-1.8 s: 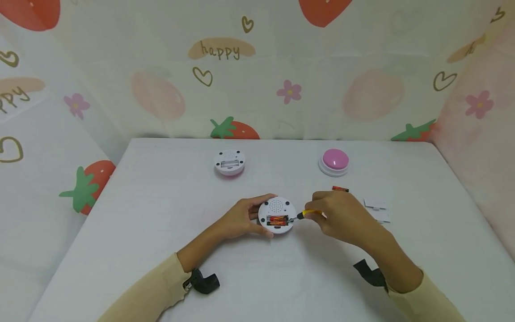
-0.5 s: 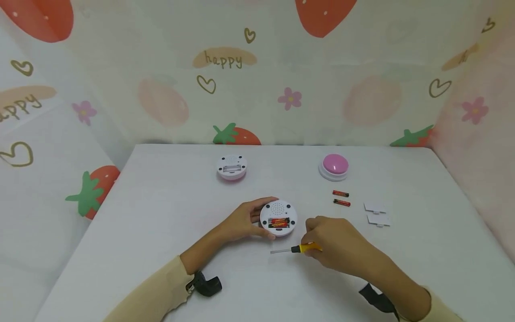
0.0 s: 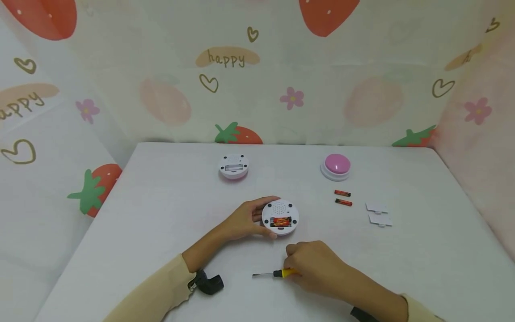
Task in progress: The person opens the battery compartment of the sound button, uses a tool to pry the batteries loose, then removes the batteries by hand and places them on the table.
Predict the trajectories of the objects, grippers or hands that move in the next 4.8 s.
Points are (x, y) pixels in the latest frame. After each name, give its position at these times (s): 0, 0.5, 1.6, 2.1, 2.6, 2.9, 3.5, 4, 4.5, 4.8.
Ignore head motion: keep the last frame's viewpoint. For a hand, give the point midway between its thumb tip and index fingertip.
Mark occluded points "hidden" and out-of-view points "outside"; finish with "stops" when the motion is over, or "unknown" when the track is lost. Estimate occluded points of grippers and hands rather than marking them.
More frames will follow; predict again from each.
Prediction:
red and black battery: (281, 219) (281, 219) (281, 220) (281, 220) (282, 221) (282, 221) (284, 222) (290, 220) (307, 213) (321, 212)
right hand: (283, 269) (280, 272) (286, 226) (286, 216) (285, 219) (285, 218) (288, 218) (293, 218) (309, 212) (323, 211)

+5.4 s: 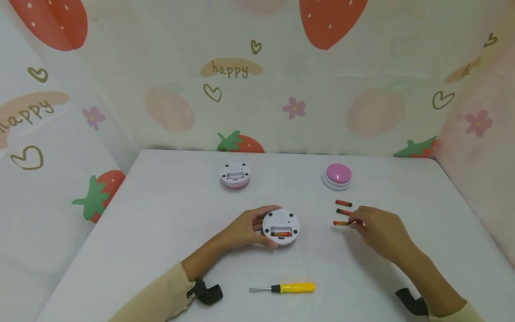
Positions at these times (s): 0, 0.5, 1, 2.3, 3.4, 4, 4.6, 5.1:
right hand: (342, 221) (343, 218) (343, 218) (334, 221) (302, 230) (284, 231) stops

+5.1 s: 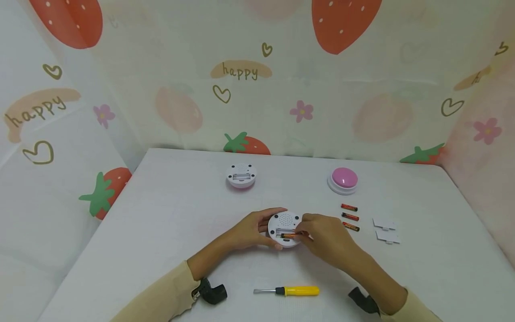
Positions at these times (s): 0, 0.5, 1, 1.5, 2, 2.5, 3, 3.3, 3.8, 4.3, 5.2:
red and black battery: (291, 235) (300, 232) (309, 234) (321, 235) (335, 238) (344, 236) (349, 236) (350, 237) (351, 238) hidden hidden
right hand: (291, 232) (300, 232) (310, 233) (321, 234) (333, 237) (343, 235) (346, 234) (348, 236) (347, 236) (325, 227) (292, 225)

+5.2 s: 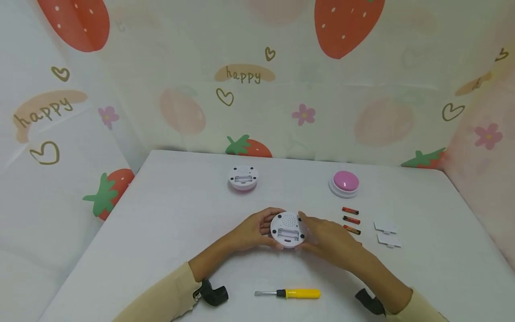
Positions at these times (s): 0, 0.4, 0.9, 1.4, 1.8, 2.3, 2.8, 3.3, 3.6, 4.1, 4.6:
pink and white sound button: (288, 229) (291, 230) (295, 218) (305, 200) (304, 187) (298, 183) stops
left hand: (279, 224) (280, 222) (279, 211) (285, 192) (285, 180) (282, 178) (284, 179) (292, 169) (312, 167) (328, 178) (335, 183)
right hand: (293, 227) (294, 227) (294, 214) (300, 195) (298, 183) (295, 180) (297, 182) (311, 181) (329, 173) (340, 176) (338, 181)

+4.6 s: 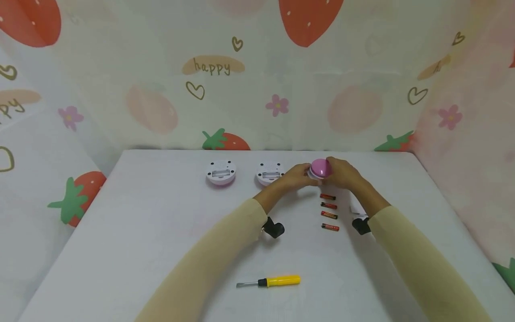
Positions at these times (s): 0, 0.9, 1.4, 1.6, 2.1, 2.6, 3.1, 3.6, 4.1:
pink and white sound button: (320, 170) (321, 171) (317, 174) (311, 185) (298, 201) (280, 216) (274, 218) (267, 215) (265, 219)
white battery cover: hidden hidden hidden hidden hidden (279, 221) (275, 226) (270, 223) (267, 228)
left hand: (312, 173) (306, 173) (303, 172) (299, 178) (287, 192) (274, 200) (266, 203) (261, 210) (259, 216)
right hand: (315, 170) (313, 167) (313, 170) (308, 178) (296, 193) (282, 204) (275, 209) (268, 211) (268, 218)

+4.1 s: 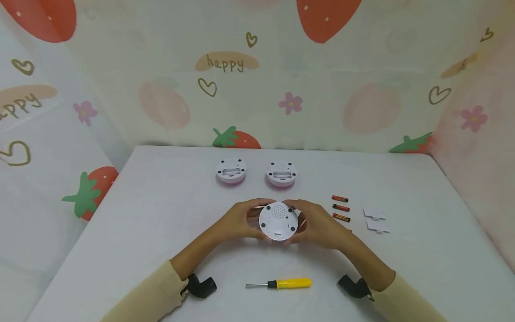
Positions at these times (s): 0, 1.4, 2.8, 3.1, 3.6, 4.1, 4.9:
white battery cover: (278, 229) (277, 235) (276, 231) (275, 230) (275, 230) (274, 230) (299, 227)
right hand: (278, 218) (275, 223) (280, 231) (276, 233) (277, 228) (281, 229) (290, 222)

